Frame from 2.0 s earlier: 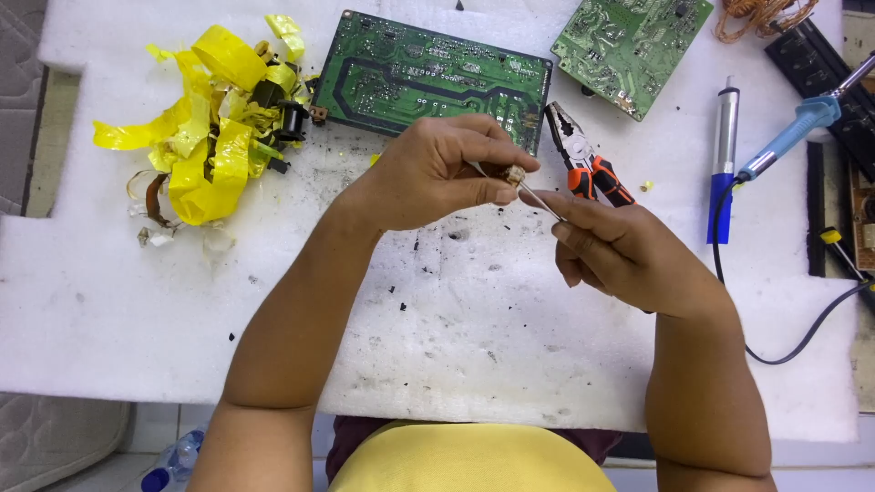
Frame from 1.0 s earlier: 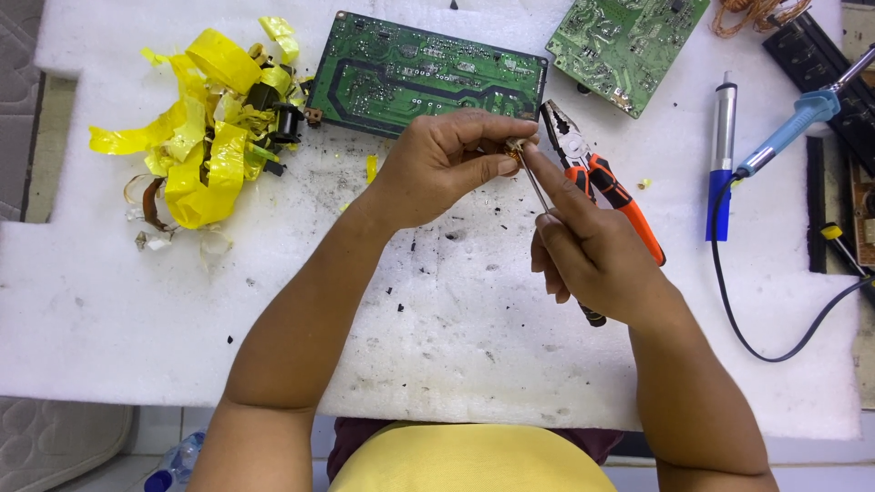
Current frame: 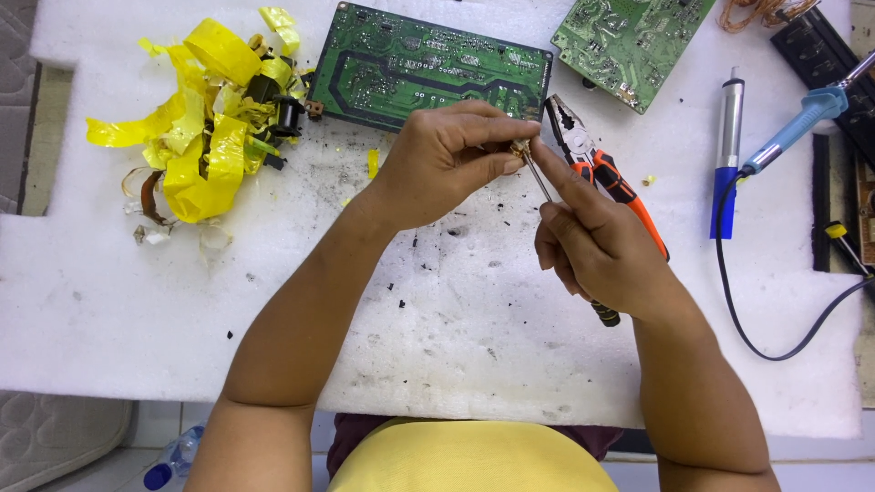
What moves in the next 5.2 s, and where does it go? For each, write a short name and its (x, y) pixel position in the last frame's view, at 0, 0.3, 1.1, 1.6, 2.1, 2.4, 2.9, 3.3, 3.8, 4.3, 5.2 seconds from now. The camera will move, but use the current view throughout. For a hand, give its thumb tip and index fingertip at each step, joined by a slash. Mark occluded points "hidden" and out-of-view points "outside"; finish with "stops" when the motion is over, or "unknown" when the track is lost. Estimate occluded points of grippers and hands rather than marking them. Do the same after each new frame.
small copper-wound toroid coil: (520, 146) (525, 132) (501, 113) (511, 131) (519, 144) (549, 173) (538, 176) (540, 183) (575, 158) (540, 176) (551, 167)
black and yellow screwdriver: (566, 235) (559, 228) (633, 214) (506, 255) (551, 204) (591, 206) (603, 204) (593, 199) (619, 187) (598, 189) (609, 192)
left hand: (518, 162)/(535, 124) (526, 149)/(529, 114) (491, 128)/(512, 88) (496, 138)/(522, 100) (504, 151)/(526, 109) (532, 181)/(550, 148) (524, 183)/(532, 148) (528, 166)/(535, 147) (509, 130)/(503, 122) (531, 198)/(543, 142) (535, 170)/(551, 144)
right hand: (554, 210)/(534, 142) (549, 201)/(542, 133) (621, 177)/(619, 96) (479, 231)/(451, 196) (546, 173)/(525, 177) (537, 194)/(567, 145) (555, 184)/(559, 165) (543, 195)/(545, 184) (585, 160)/(597, 170) (544, 184)/(552, 185) (566, 174)/(558, 151)

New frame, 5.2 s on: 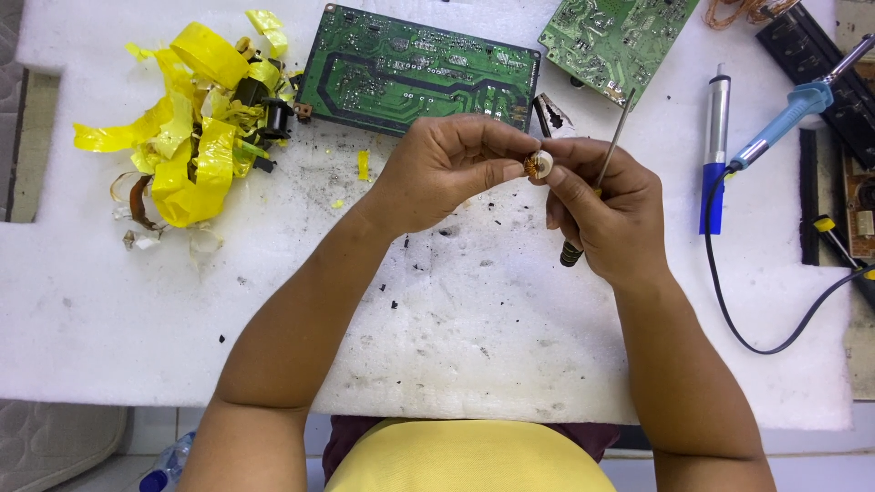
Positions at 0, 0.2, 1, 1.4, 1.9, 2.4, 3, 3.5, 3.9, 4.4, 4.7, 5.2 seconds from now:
small copper-wound toroid coil: (539, 165) (540, 169) (517, 121) (516, 119) (519, 122) (522, 125) (520, 132) (515, 130) (508, 111) (550, 163) (555, 176) (555, 177)
black and yellow screwdriver: (596, 189) (597, 188) (541, 212) (540, 223) (541, 226) (544, 227) (558, 238) (570, 225) (524, 220) (526, 213) stops
left hand: (522, 168)/(537, 142) (525, 167)/(542, 138) (500, 123)/(521, 108) (497, 120)/(518, 105) (501, 126)/(523, 110) (503, 130)/(524, 113) (506, 134)/(524, 116) (504, 134)/(519, 115) (499, 127)/(507, 90) (543, 177)/(548, 141) (548, 185)/(558, 158) (549, 183)/(562, 167)
right hand: (554, 172)/(545, 149) (547, 174)/(544, 163) (545, 195)/(545, 130) (538, 201)/(536, 132) (539, 202)/(531, 133) (542, 201)/(529, 139) (555, 197)/(529, 145) (575, 192)/(551, 132) (514, 195)/(504, 184) (568, 170)/(558, 162) (570, 170)/(561, 169) (564, 173)/(553, 173)

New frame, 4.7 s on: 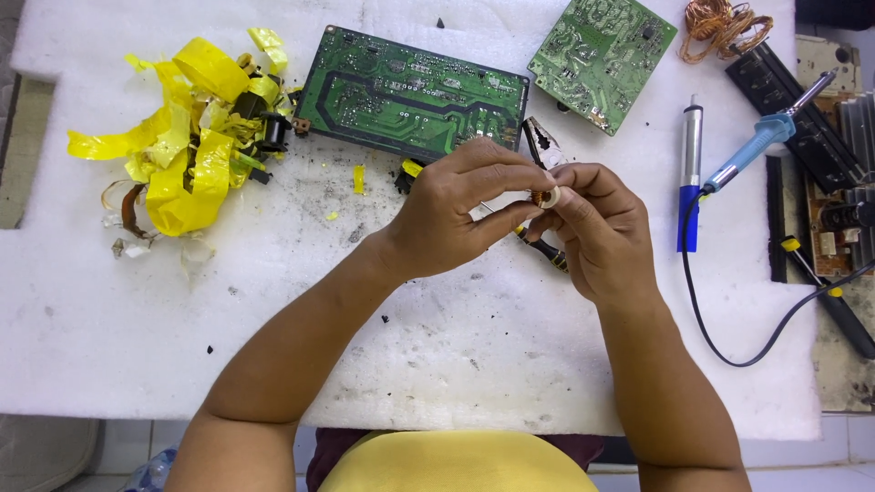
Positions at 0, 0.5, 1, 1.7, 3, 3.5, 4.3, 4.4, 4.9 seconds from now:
small copper-wound toroid coil: (545, 197) (546, 198) (540, 186) (505, 138) (510, 140) (518, 146) (520, 147) (520, 148) (521, 164)
black and yellow screwdriver: (521, 231) (521, 231) (521, 231) (512, 232) (529, 237) (531, 244) (531, 251) stops
left hand: (539, 205)/(550, 181) (540, 203)/(553, 189) (535, 198)/(543, 182) (496, 146)/(504, 123) (505, 147)/(506, 126) (508, 153)/(512, 134) (512, 156)/(514, 135) (512, 156)/(514, 135) (520, 175)/(524, 139)
right hand: (559, 192)/(551, 190) (553, 195)/(543, 194) (550, 192)/(541, 181) (501, 235)/(504, 208) (534, 203)/(529, 152) (539, 201)/(533, 149) (537, 205)/(535, 151) (539, 204)/(535, 151) (546, 206)/(538, 158)

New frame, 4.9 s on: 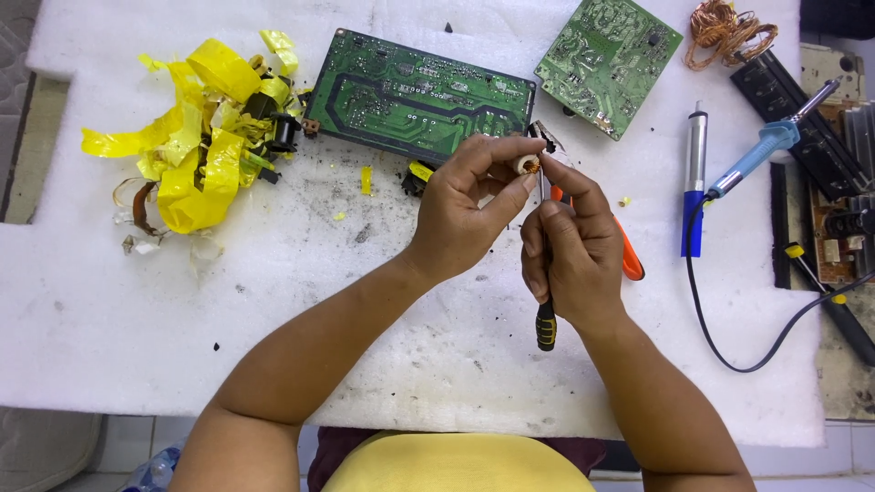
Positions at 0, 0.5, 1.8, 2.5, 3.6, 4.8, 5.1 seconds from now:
small copper-wound toroid coil: (528, 165) (532, 168) (524, 165) (543, 186) (529, 176) stops
black and yellow screwdriver: (544, 250) (573, 251) (486, 267) stops
left hand: (527, 177)/(532, 141) (527, 174)/(537, 142) (523, 177)/(533, 139) (531, 190)/(555, 162) (524, 186)/(534, 159) stops
right hand: (552, 207)/(545, 160) (572, 194)/(559, 150) (538, 206)/(546, 176) (544, 186)/(540, 184) (550, 185)/(548, 189) (544, 187)/(538, 178) (536, 184)/(541, 183)

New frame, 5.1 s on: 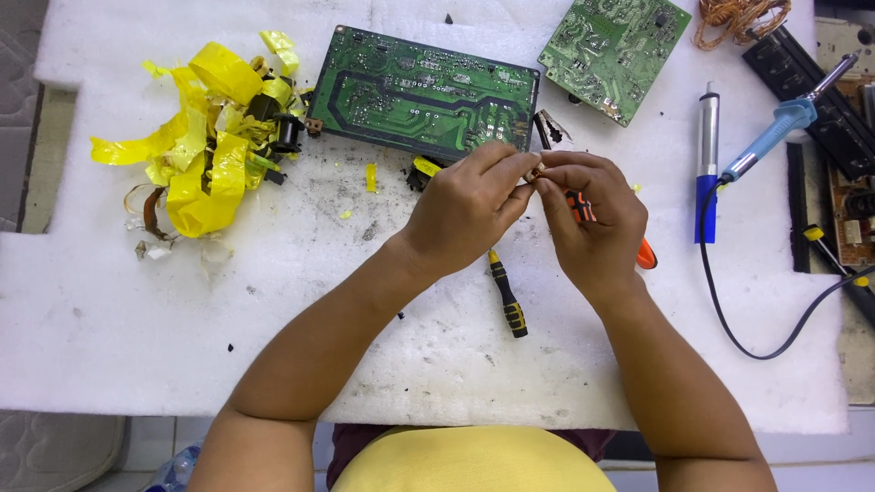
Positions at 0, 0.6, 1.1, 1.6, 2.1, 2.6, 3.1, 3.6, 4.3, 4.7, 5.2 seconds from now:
small copper-wound toroid coil: (533, 171) (524, 152) (536, 156) (539, 165) (534, 163) (529, 167) (518, 138) (539, 172) (535, 167) (513, 138) (531, 150)
left hand: (529, 183)/(538, 157) (517, 165)/(523, 134) (530, 169)/(530, 133) (530, 175)/(540, 145) (529, 174)/(538, 144) (526, 175)/(532, 151) (514, 154)/(513, 121) (533, 185)/(543, 156) (533, 178)/(536, 152) (511, 149)/(512, 122) (523, 165)/(527, 130)
right hand: (542, 176)/(548, 175) (551, 186)/(548, 231) (595, 154)/(549, 168) (549, 178)/(541, 171) (548, 179)/(541, 169) (542, 182)/(549, 177) (528, 197)/(551, 188) (547, 177)/(545, 169) (546, 186)/(547, 188) (545, 252)/(536, 260) (525, 190)/(524, 178)

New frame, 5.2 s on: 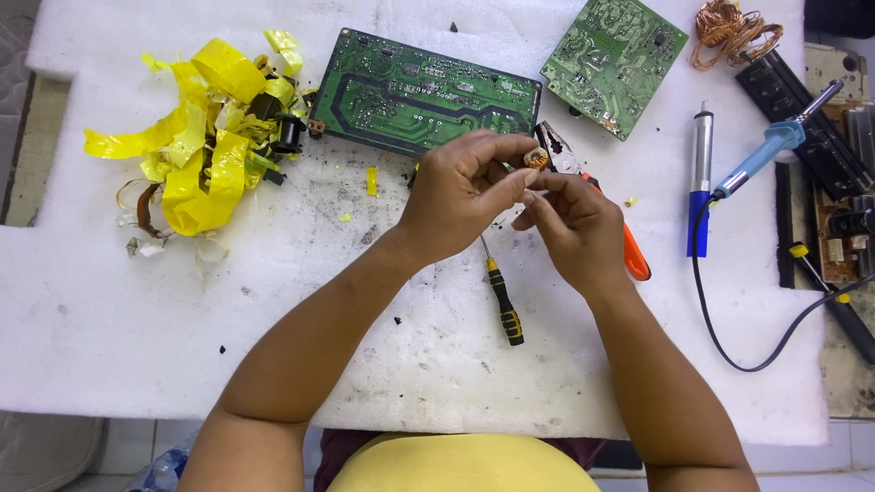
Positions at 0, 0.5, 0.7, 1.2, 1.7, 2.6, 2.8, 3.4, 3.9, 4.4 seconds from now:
small copper-wound toroid coil: (536, 159) (541, 171) (546, 179) (538, 184) (541, 181) (487, 113) (459, 86) (526, 138) (550, 173) (552, 174)
left hand: (527, 173)/(532, 139) (531, 184)/(540, 154) (535, 190)/(548, 160) (534, 192)/(542, 167) (539, 191)/(545, 167) (491, 128)/(488, 104) (460, 98)/(459, 86) (523, 156)/(525, 127) (539, 189)/(546, 154) (541, 191)/(548, 156)
right hand: (526, 198)/(526, 186) (552, 189)/(551, 179) (550, 195)/(554, 184) (553, 194)/(552, 183) (548, 198)/(549, 202) (503, 281)/(501, 274) (489, 311)/(485, 302) (538, 201)/(545, 176) (550, 193)/(541, 190) (573, 188)/(556, 189)

